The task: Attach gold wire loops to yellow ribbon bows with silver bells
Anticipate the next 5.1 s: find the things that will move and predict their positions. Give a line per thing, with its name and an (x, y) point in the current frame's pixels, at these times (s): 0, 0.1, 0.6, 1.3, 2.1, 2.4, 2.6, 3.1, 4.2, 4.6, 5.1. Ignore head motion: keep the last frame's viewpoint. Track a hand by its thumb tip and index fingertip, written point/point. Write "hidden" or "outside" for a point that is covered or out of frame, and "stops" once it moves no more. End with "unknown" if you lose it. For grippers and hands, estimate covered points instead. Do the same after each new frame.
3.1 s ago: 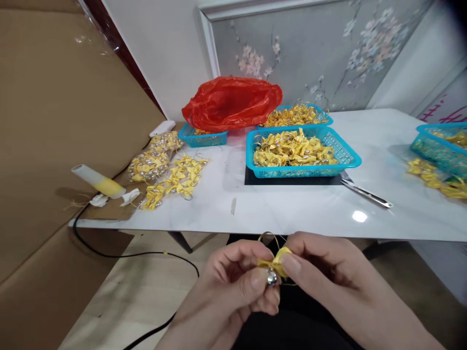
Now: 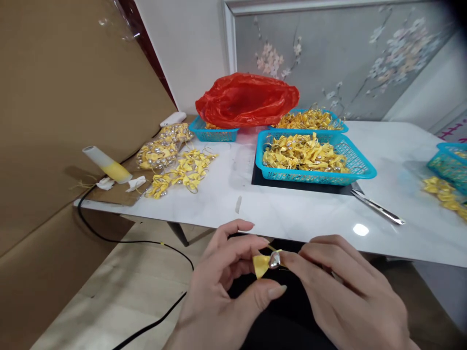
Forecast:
yellow ribbon bow with silver bell and gold loop: (268, 262) (267, 261) (278, 258) (282, 264) (284, 265) (286, 267) (286, 266) (285, 265) (280, 259) (274, 248) (271, 243)
left hand: (283, 282)/(272, 250) (276, 270)/(275, 255) (270, 255)/(280, 254) (276, 259)/(288, 279) (277, 259)/(290, 277) (278, 259)/(291, 285) (278, 259)/(292, 285) (277, 258)/(291, 287) (274, 255)/(284, 274) (270, 251)/(287, 258) (262, 242)/(272, 247)
right hand: (305, 258)/(282, 263) (301, 256)/(281, 262) (299, 260)/(291, 265) (295, 269)/(287, 273) (290, 268)/(282, 270) (287, 269)/(279, 274) (283, 271)/(278, 277) (283, 273)/(278, 280) (299, 265)/(287, 257) (287, 263)/(261, 260) (316, 269)/(315, 291)

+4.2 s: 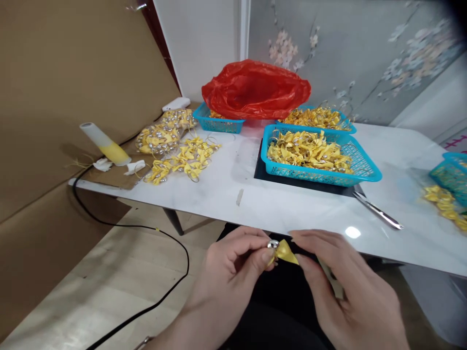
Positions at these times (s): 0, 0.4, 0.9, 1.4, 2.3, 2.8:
yellow ribbon bow with silver bell and gold loop: (281, 252) (275, 240) (271, 236) (257, 221) (274, 224) (270, 236)
left hand: (275, 248)/(285, 267) (271, 244)/(289, 251) (263, 234)/(273, 239) (246, 224)/(255, 223) (264, 231)/(271, 224) (275, 242)/(281, 235)
right hand: (300, 259)/(289, 250) (287, 256)/(262, 251) (321, 264)/(321, 285) (319, 276)/(301, 278) (295, 231)/(285, 235) (286, 241)/(281, 229)

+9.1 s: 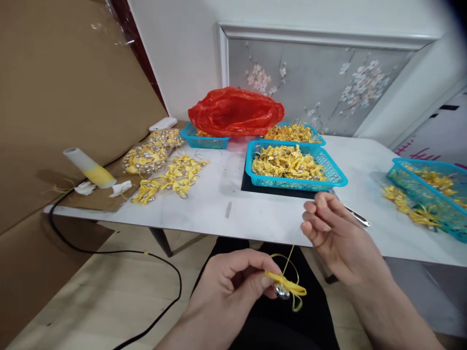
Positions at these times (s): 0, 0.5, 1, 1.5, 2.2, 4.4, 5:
yellow ribbon bow with silver bell and gold loop: (285, 286) (285, 283) (274, 278) (284, 294) (280, 277) hidden (267, 239)
left hand: (277, 273)/(288, 281) (278, 277)/(283, 273) (283, 294)/(283, 281) (293, 304)/(288, 294) (285, 288)/(270, 246) unknown
right hand: (316, 199)/(321, 207) (332, 216)/(337, 210) (291, 275)/(282, 289) (328, 187)/(321, 179) (293, 280)/(294, 293) (280, 258)/(257, 258) (289, 259)/(279, 266)

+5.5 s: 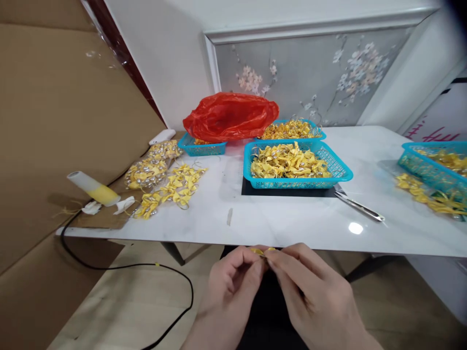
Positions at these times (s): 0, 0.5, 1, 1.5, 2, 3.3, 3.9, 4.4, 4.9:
yellow ribbon bow with silver bell and gold loop: (263, 253) (262, 257) (265, 258) (266, 257) (266, 256) (274, 242) (275, 250) (249, 242) (248, 233)
sewing needle with yellow thread: hidden hidden hidden hidden (283, 247) (292, 241) (292, 228) hidden hidden
left hand: (269, 257)/(269, 279) (260, 248)/(259, 271) (260, 246)/(258, 269) (271, 255)/(273, 269) (257, 250)/(257, 272) (279, 244)/(279, 248) (278, 251)/(276, 265) (249, 241)/(245, 250) (243, 235)/(248, 236)
right hand: (280, 259)/(262, 254) (283, 260)/(266, 256) (283, 258)/(266, 256) (273, 255)/(263, 259) (293, 230)/(292, 236) (295, 223)/(294, 232) (291, 225)/(291, 237) (353, 221)/(358, 224) (374, 204)/(373, 201)

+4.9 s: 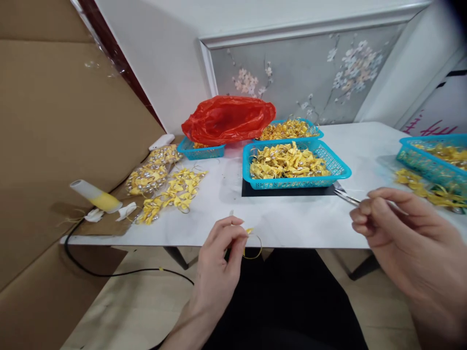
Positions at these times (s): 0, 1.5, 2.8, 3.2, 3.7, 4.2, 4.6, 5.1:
yellow ribbon bow with silver bell and gold loop: (249, 234) (275, 238) (276, 239) (277, 241) (276, 241) (267, 236) (260, 229) (252, 224)
silver thread snips: (349, 198) (323, 255) (288, 254) (287, 253) (289, 253) (339, 200) (332, 198) (353, 206)
left hand: (244, 237)/(249, 238) (263, 245)/(277, 241) (259, 253)/(270, 254) (258, 253)/(272, 256) (261, 250)/(273, 254) (258, 245)/(264, 246) (254, 237)/(256, 241) (246, 230)/(248, 229)
right hand: (372, 201)/(371, 199) (286, 249)/(285, 263) (294, 255)/(275, 271) (289, 254)/(282, 276) (291, 256)/(274, 266) (341, 213)/(329, 205) (336, 203)/(328, 202) (268, 237)/(270, 252)

